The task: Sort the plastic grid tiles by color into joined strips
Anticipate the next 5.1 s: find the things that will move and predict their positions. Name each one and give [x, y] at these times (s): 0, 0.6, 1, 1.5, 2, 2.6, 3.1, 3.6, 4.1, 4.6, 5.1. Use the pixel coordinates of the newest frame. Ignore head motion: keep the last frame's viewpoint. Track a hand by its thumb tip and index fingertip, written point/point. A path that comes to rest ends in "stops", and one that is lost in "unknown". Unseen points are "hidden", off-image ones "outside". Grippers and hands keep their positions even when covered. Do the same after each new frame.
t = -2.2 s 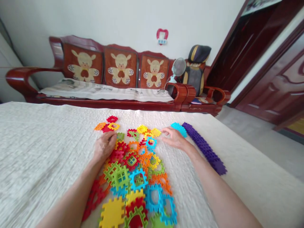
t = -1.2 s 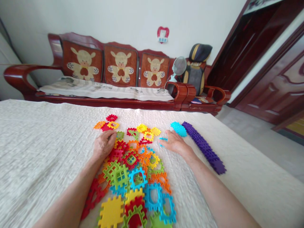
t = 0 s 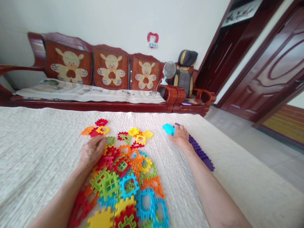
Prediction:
light blue frame tile: [137, 154] [138, 154] [139, 153] [154, 140] [159, 146] [172, 136] [176, 135] hidden hidden hidden hidden
light blue frame tile: hidden hidden hidden hidden hidden hidden hidden hidden hidden [98, 145] [94, 141]
orange square frame tile: hidden [129, 159] [129, 159] [144, 148] [153, 153] stops
left hand: [105, 140]/[106, 139] [104, 140]/[108, 139] [104, 139]/[108, 140] [104, 140]/[108, 139] [104, 140]/[107, 139] [105, 140]/[107, 140] [105, 141]/[107, 140] [104, 140]/[108, 140] [101, 138]/[105, 137] [102, 147]/[105, 148] [93, 137]/[94, 133]
right hand: [171, 134]/[175, 127] [142, 154]/[143, 154] [143, 151]/[143, 153] [157, 140]/[158, 141] [155, 149]/[161, 146] [169, 139]/[171, 133] [174, 137]/[177, 133] [160, 140]/[158, 136] [154, 144]/[153, 143] stops

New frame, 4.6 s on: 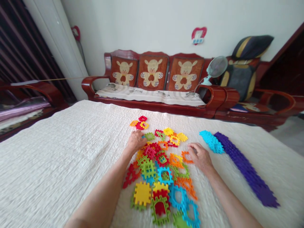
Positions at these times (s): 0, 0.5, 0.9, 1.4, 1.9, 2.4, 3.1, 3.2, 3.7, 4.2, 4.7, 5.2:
light blue frame tile: [143, 136] [142, 132] [163, 139] stops
light blue window tile: hidden hidden hidden hidden hidden hidden hidden hidden [158, 167] [160, 165] [162, 166] [158, 150]
red frame tile: [143, 118] [143, 118] [146, 118] [145, 125] [151, 135] hidden hidden hidden hidden hidden hidden hidden
yellow frame tile: [143, 125] [143, 125] [145, 126] [143, 132] hidden hidden hidden hidden hidden hidden hidden hidden
left hand: [143, 139]/[145, 140] [139, 129]/[139, 127] [149, 120]/[148, 116] [142, 128]/[145, 128] [144, 138]/[149, 139] [155, 152]/[158, 146] [161, 154]/[163, 148] [160, 155]/[164, 149] [155, 167]/[163, 164] [159, 163]/[162, 167] [156, 169]/[170, 161] [153, 156]/[161, 145]

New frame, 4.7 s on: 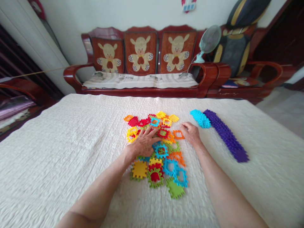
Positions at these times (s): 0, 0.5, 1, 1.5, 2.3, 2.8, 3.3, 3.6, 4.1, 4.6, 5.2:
light blue window tile: [156, 145] [151, 132] [157, 133] [184, 125] [183, 126] [207, 124] [206, 125] hidden hidden hidden hidden
light blue arch tile: [161, 151] [161, 151] [161, 151] [161, 151] [161, 151] [161, 151] [161, 151] [161, 151] [162, 150] [188, 128] [189, 130]
left hand: [151, 148]/[162, 141] [147, 138]/[153, 127] [156, 139]/[157, 127] [124, 123]/[126, 120] stops
right hand: [181, 126]/[179, 127] [181, 124]/[179, 123] [159, 134]/[158, 127] [186, 127]/[183, 124] [180, 128]/[184, 123] [204, 125]/[212, 118] [203, 125]/[209, 119] [185, 129]/[183, 124] [165, 158]/[156, 145] [188, 134]/[183, 123] [185, 130]/[192, 126]

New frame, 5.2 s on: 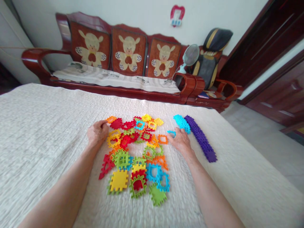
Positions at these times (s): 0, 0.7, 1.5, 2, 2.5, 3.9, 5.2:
light blue frame tile: [140, 125] [140, 125] [140, 125] [140, 124] [147, 126] [178, 135] [185, 132]
light blue arch tile: [172, 134] [183, 128] [184, 128] hidden hidden hidden hidden
right hand: [169, 134]/[175, 130] [180, 129]/[185, 123] [181, 129]/[185, 123] [146, 128]/[145, 121] [145, 129]/[143, 120] [177, 137]/[179, 128] [182, 134]/[182, 128]

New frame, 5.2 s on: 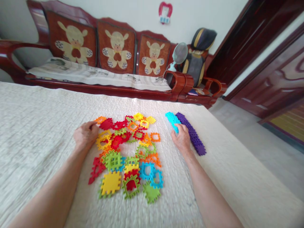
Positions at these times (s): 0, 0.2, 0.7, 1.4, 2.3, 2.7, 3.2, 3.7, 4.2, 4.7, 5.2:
light blue solid tile: [119, 165] [119, 165] [120, 164] [123, 150] [164, 149] [180, 130] [180, 132] hidden hidden hidden hidden
left hand: [95, 126]/[96, 124] [94, 126]/[96, 123] [94, 126]/[97, 124] [94, 126]/[97, 123] [94, 126]/[95, 124] [94, 126]/[95, 124] [94, 126]/[95, 124] [93, 126]/[95, 123] [98, 133]/[102, 128] [104, 142]/[108, 135] [104, 137]/[108, 133]
right hand: [173, 131]/[173, 125] [155, 140]/[152, 136] [120, 169]/[117, 153] [130, 147]/[127, 145] [166, 155]/[162, 143] [177, 132]/[182, 125] [177, 132]/[183, 128] [170, 134]/[171, 128] [167, 136]/[166, 131] [163, 155]/[160, 149] [141, 182]/[137, 168]

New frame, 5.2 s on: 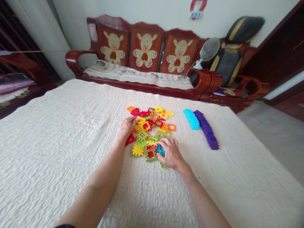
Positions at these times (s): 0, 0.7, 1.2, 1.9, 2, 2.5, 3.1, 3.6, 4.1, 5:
light blue frame tile: [161, 149] [155, 146] [154, 143] [171, 132] [176, 133] [180, 133] [197, 126] [197, 127] [196, 127] hidden
right hand: [159, 153]/[157, 144] [152, 148]/[148, 137] [152, 146]/[149, 137] [175, 128]/[172, 127] [180, 128]/[177, 128] [177, 134]/[184, 129] [194, 127]/[202, 122] [195, 128]/[202, 125] [192, 127]/[198, 122] [168, 155]/[159, 144]

